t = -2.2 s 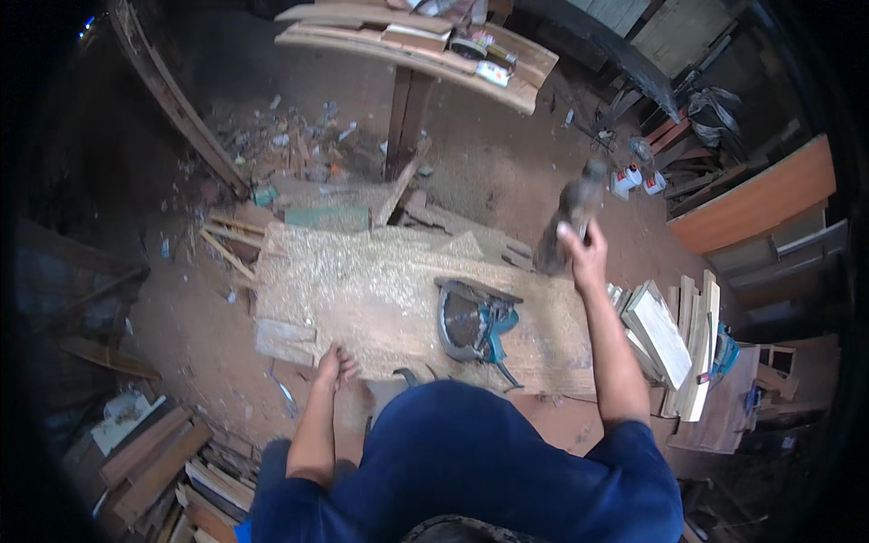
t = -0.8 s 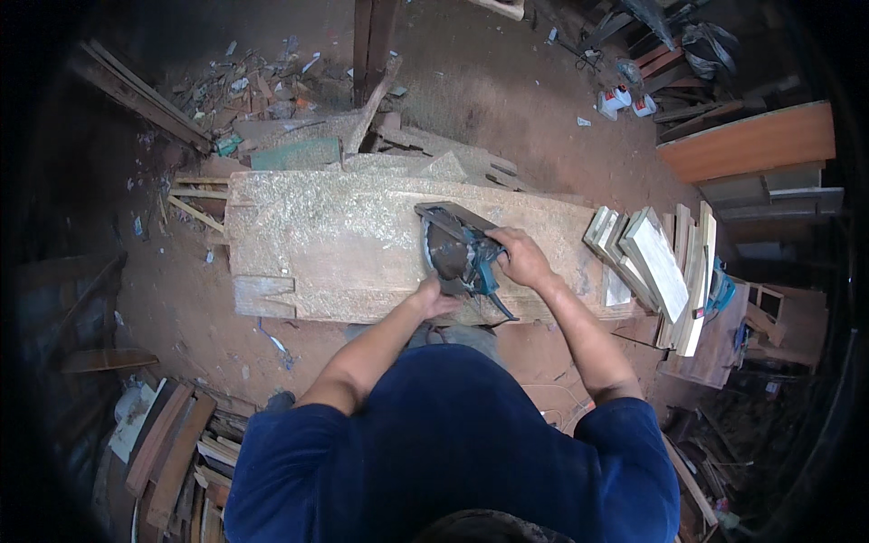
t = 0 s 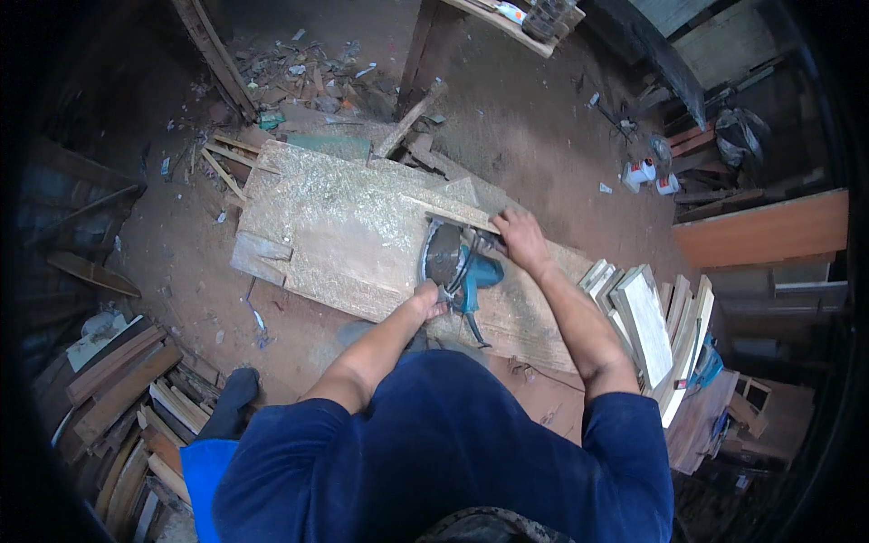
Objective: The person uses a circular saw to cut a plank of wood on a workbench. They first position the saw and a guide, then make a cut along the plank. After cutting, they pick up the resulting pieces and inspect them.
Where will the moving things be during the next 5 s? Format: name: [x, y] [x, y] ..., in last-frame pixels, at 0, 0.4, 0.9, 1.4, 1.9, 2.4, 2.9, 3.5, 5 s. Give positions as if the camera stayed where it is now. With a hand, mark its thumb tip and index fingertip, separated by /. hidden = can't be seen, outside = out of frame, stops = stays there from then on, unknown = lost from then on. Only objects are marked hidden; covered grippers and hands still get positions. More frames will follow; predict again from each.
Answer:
left hand: [438, 286]/[451, 288] [434, 284]/[448, 288] [421, 274]/[412, 273] [450, 255]/[452, 271] [461, 253]/[464, 268] [433, 247]/[439, 261] [446, 300]/[451, 284] stops
right hand: [499, 240]/[492, 229] [472, 295]/[468, 279] [506, 249]/[506, 227] [451, 314]/[463, 315] [455, 306]/[459, 316] [455, 298]/[461, 315] [452, 304]/[463, 310] [464, 298]/[451, 315] [466, 300]/[444, 313]

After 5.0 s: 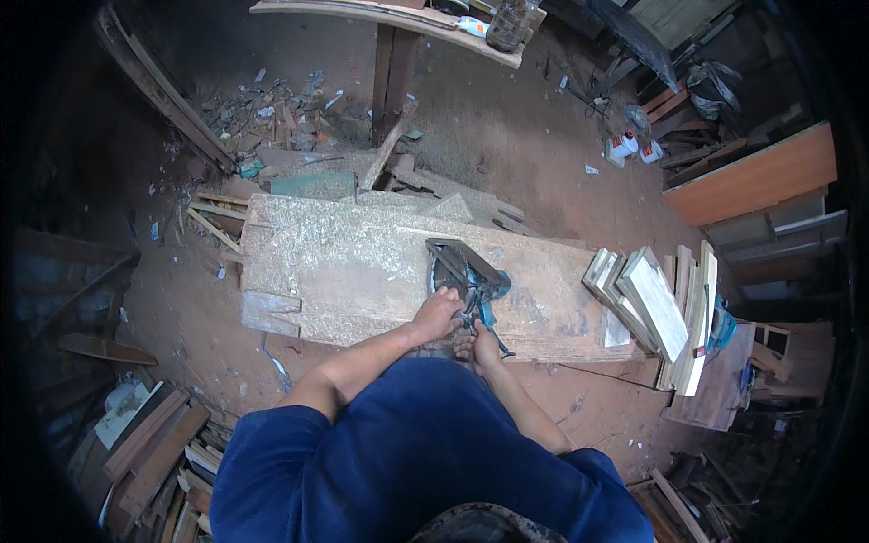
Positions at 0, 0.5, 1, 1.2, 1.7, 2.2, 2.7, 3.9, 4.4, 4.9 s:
teal circular saw: [466, 278] [466, 279] [465, 278] [463, 277] [462, 284] [462, 284] [462, 284] [457, 283] [450, 325] [450, 325]
wooden saw guide with metal arm: hidden hidden hidden hidden outside hidden [410, 3] [590, 335] [555, 296] [540, 294]
left hand: [458, 322]/[461, 309] [457, 325]/[461, 310] [457, 323]/[460, 311] [457, 314]/[461, 301] outside unknown
right hand: [476, 318]/[458, 335] [465, 326]/[479, 330] [466, 322]/[470, 332] [475, 319]/[459, 335] [467, 324]/[452, 330] [467, 323]/[452, 330] [470, 323]/[450, 350] [572, 354]/[581, 345] [548, 317]/[547, 310] [536, 313]/[532, 306]

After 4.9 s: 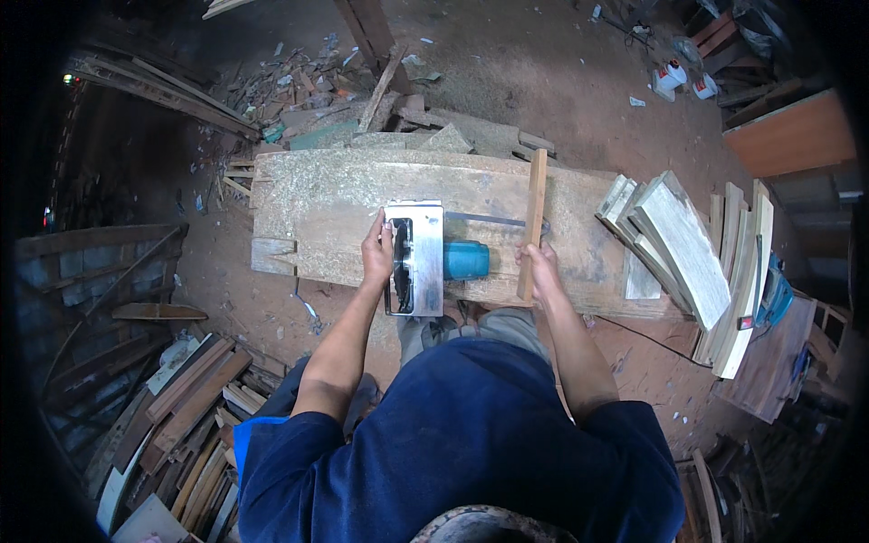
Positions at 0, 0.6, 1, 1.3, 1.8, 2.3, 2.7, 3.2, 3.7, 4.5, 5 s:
teal circular saw: [424, 258] [427, 259] [429, 260] [431, 259] [425, 260] [472, 253] [486, 245] [476, 237] [477, 238] [489, 235] [485, 240]
wooden saw guide with metal arm: [532, 227] [526, 213] [504, 213] [485, 213] [464, 211] [521, 215] [533, 210] [506, 198] [514, 202] [530, 196] [532, 205]
metal try square with red handle: [756, 285] [756, 285] [756, 285] [756, 285] [756, 285] [756, 285] [756, 285] [757, 279] [744, 278] [549, 285] [549, 249]
left hand: [387, 226]/[382, 212] [388, 228]/[384, 215] [392, 228]/[387, 215] [401, 227]/[399, 218] [385, 223]/[391, 223] [435, 202]/[439, 210] [458, 188]/[458, 194] [439, 183]/[446, 187] [444, 187]/[449, 192] [453, 180]/[457, 187] [454, 183]/[459, 195]
right hand: [525, 248]/[524, 241] [521, 239]/[518, 232] [498, 239]/[497, 231] [476, 239]/[474, 232] [469, 217]/[450, 231] [522, 228]/[506, 229] [559, 234]/[554, 237] [746, 304]/[751, 313] [743, 311]/[742, 318] [580, 290]/[578, 293] [578, 258]/[577, 262]

